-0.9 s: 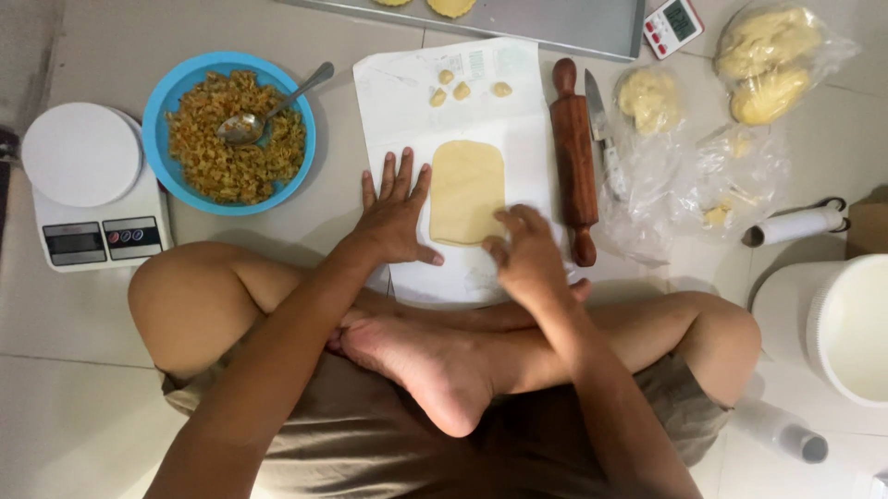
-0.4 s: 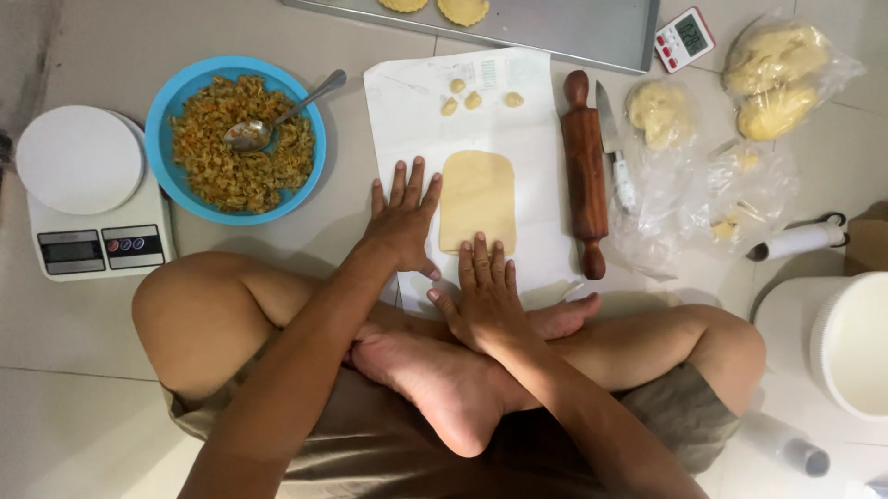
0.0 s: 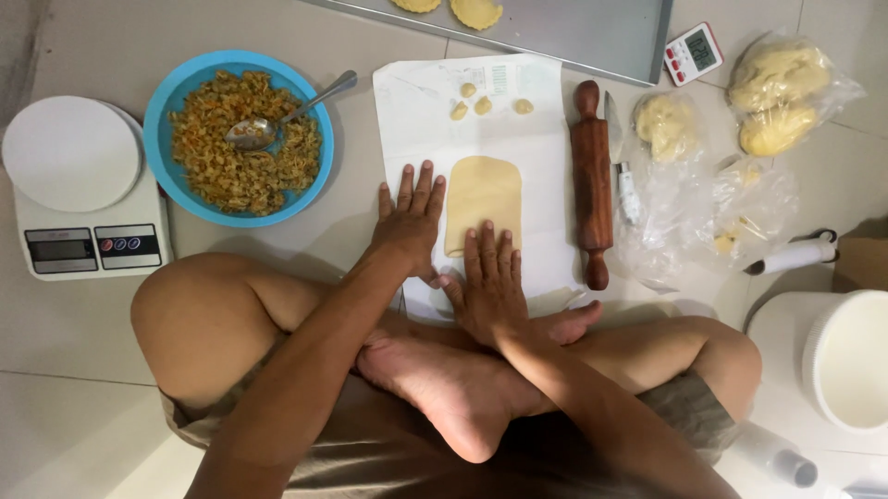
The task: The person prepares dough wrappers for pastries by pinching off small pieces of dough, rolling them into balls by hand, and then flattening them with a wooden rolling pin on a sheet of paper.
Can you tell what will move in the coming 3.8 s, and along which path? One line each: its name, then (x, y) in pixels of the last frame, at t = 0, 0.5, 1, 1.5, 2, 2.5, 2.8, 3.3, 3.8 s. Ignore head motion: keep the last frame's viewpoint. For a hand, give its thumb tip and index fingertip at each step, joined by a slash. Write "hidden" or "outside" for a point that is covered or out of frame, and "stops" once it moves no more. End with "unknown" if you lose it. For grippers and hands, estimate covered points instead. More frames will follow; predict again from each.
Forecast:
pale yellow dough wrapper piece: (484, 204) (484, 186) (484, 188) (488, 185) (481, 164) (490, 150) (494, 142) (510, 234) (485, 220)
left hand: (437, 287)/(441, 179) (431, 285)/(441, 178) (433, 283)/(441, 178) (434, 283)/(442, 176) (433, 286)/(441, 176) (434, 281)/(446, 175) (434, 279)/(447, 176) (502, 239)/(506, 178) (487, 212)/(488, 171)
right hand: (439, 276)/(470, 232) (452, 218)/(475, 180) (456, 163)/(483, 130) (459, 252)/(477, 200) (446, 167)/(480, 118) (481, 184)/(493, 140) (495, 156)/(496, 126) (528, 231)/(514, 220) (484, 218)/(478, 218)

